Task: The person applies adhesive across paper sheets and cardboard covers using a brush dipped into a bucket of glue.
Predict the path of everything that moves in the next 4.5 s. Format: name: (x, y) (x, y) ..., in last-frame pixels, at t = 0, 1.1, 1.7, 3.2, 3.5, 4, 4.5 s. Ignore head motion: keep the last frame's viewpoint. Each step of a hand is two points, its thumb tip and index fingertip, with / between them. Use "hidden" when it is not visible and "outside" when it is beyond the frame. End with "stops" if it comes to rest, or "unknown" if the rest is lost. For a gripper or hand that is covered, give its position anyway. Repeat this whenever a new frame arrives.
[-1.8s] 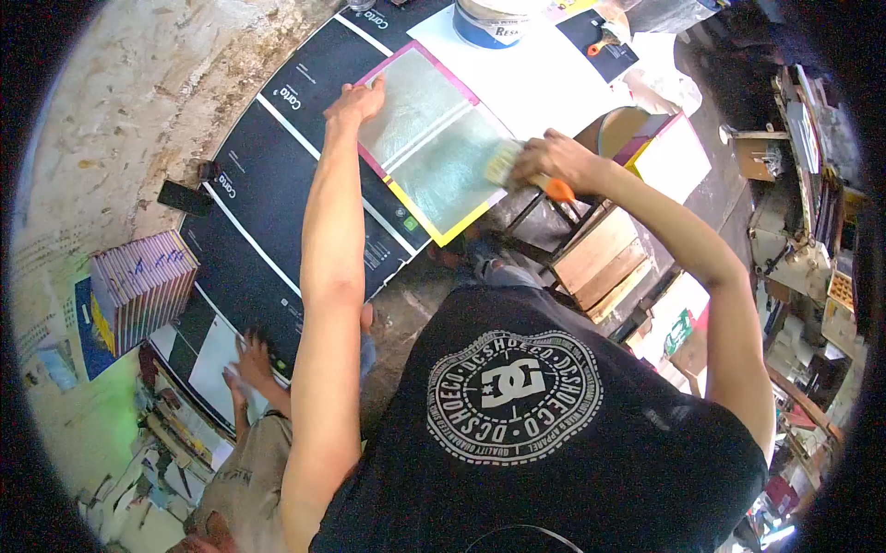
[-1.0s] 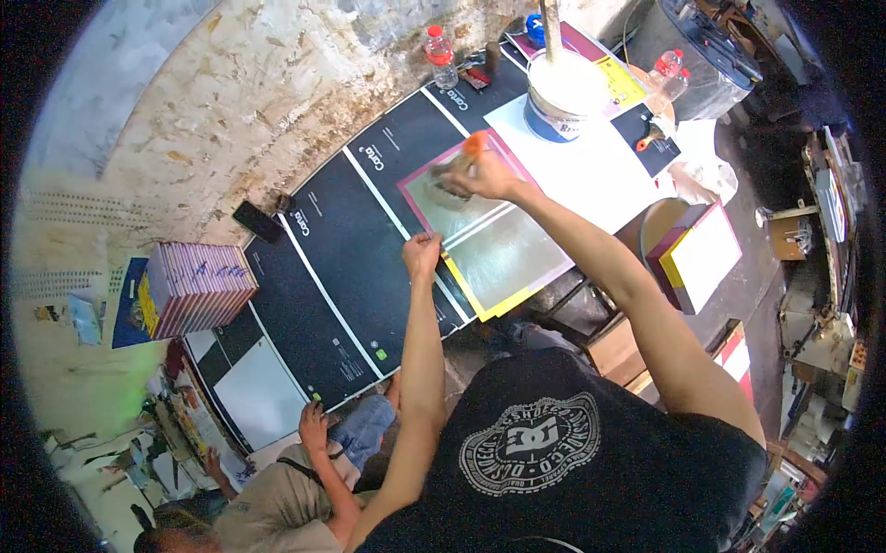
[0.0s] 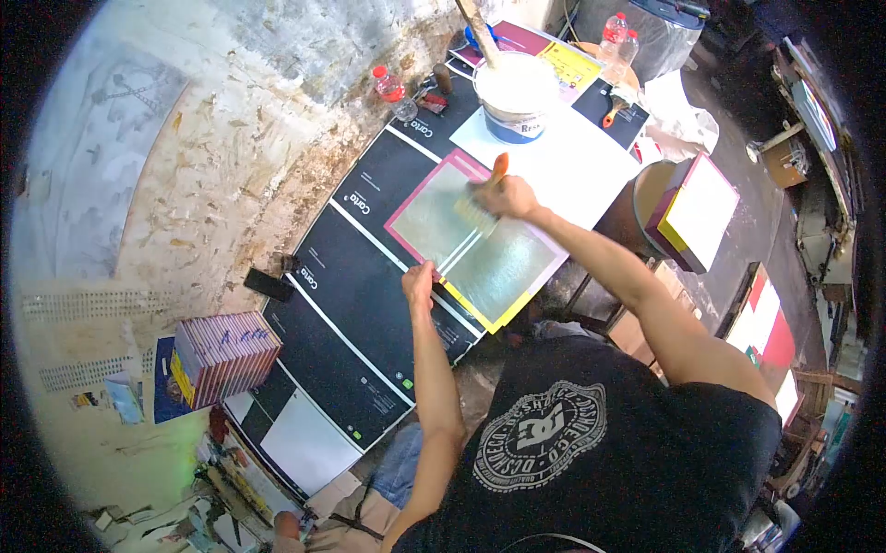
wide glue brush with orange handle tip: (487, 191) (706, 161) (521, 43) (487, 41) (446, 132) (498, 150) (520, 246)
grey cardboard book cover with pink and yellow edges: (472, 238) (372, 357) (304, 418) stops
left hand: (430, 265)/(433, 271) (334, 346)/(321, 348) (639, 240)/(629, 217) (687, 310)/(666, 262) (461, 276)/(420, 272) (527, 299)/(469, 282) (526, 309)/(470, 285)
right hand: (473, 190)/(494, 197) (707, 153)/(704, 150) (519, 40)/(525, 40) (475, 45)/(475, 31) (450, 131)/(421, 123) (486, 152)/(495, 154) (522, 250)/(512, 241)

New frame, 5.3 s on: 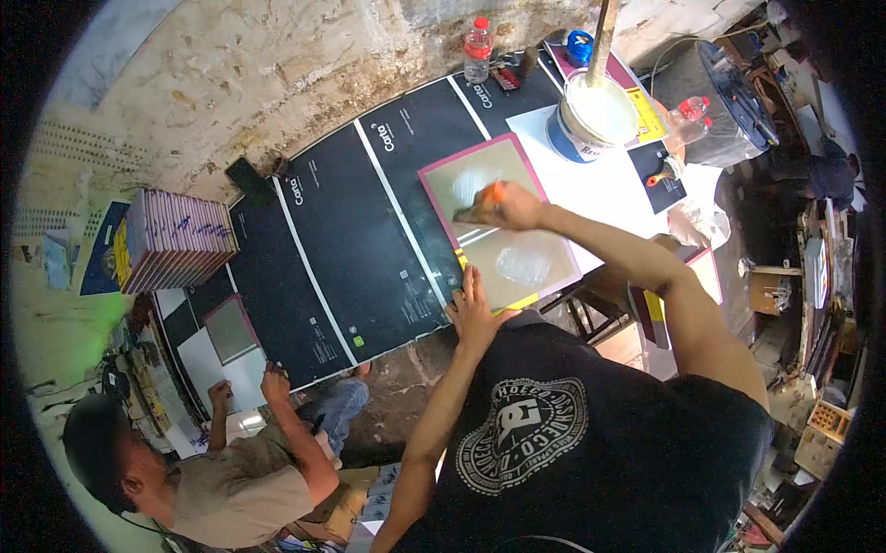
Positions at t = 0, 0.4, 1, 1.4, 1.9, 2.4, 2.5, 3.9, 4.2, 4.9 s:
wide glue brush with orange handle tip: (480, 206) (487, 223) (541, 205) (544, 243) (561, 267) (588, 236) (591, 217) (435, 152) (433, 166) (521, 112)
left hand: (520, 313)/(472, 269) (518, 311)/(473, 269) (519, 313)/(473, 269) (515, 319)/(473, 267) (510, 322)/(472, 270) (511, 323)/(474, 271) (511, 324)/(476, 271) (489, 308)/(474, 267) (493, 317)/(474, 269) (499, 321)/(475, 269)
right hand: (480, 214)/(483, 203) (492, 217)/(484, 213) (532, 204)/(541, 204) (532, 245)/(543, 245) (554, 267)/(566, 275) (575, 242)/(583, 239) (573, 229)/(579, 223) (436, 167)/(441, 150) (429, 172)/(436, 155) (519, 124)/(521, 116)

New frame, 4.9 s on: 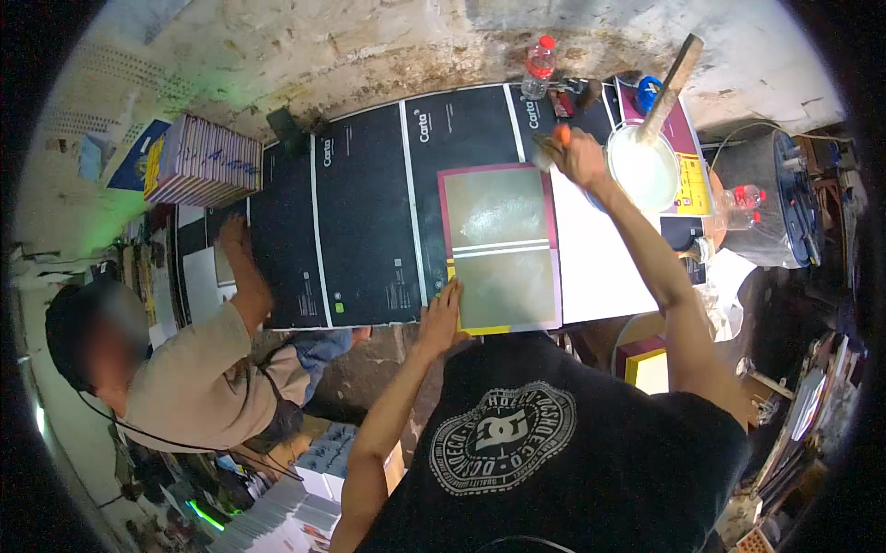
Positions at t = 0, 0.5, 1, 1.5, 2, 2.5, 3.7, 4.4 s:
wide glue brush with orange handle tip: (554, 147) (559, 232) (576, 282) (587, 330) (595, 331) (536, 244) (480, 252) (419, 262)
left hand: (464, 339)/(458, 284) (468, 343)/(457, 284) (469, 343)/(455, 287) (468, 340)/(452, 286) (468, 342)/(453, 289) (470, 340)/(456, 285) (491, 150)/(487, 168) (534, 172)/(525, 167)
right hand: (547, 158)/(553, 150) (557, 227)/(568, 232) (563, 279)/(570, 285) (571, 319)/(577, 327) (583, 320)/(593, 335) (527, 248)/(533, 240) (487, 252)/(476, 242) (432, 264)/(422, 247)

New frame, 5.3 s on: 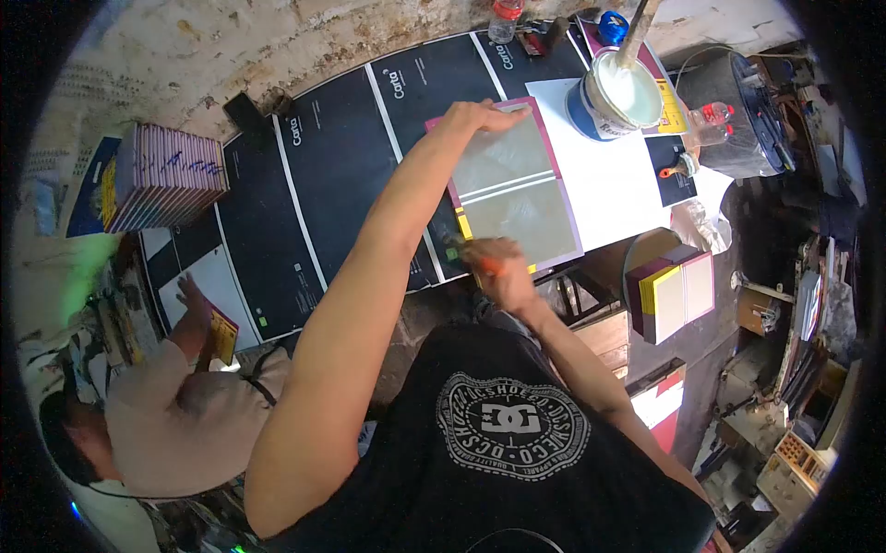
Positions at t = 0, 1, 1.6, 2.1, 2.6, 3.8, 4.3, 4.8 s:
wide glue brush with orange handle tip: (472, 257) (480, 234) (471, 262) (485, 322) (485, 257) (529, 235) (557, 216) (623, 274)
right hand: (480, 255)/(471, 240) (485, 245)/(466, 226) (479, 274)/(464, 258) (495, 322)/(474, 302) (489, 270)/(477, 245) (534, 244)/(512, 231) (559, 226)/(547, 213) (616, 285)/(613, 268)

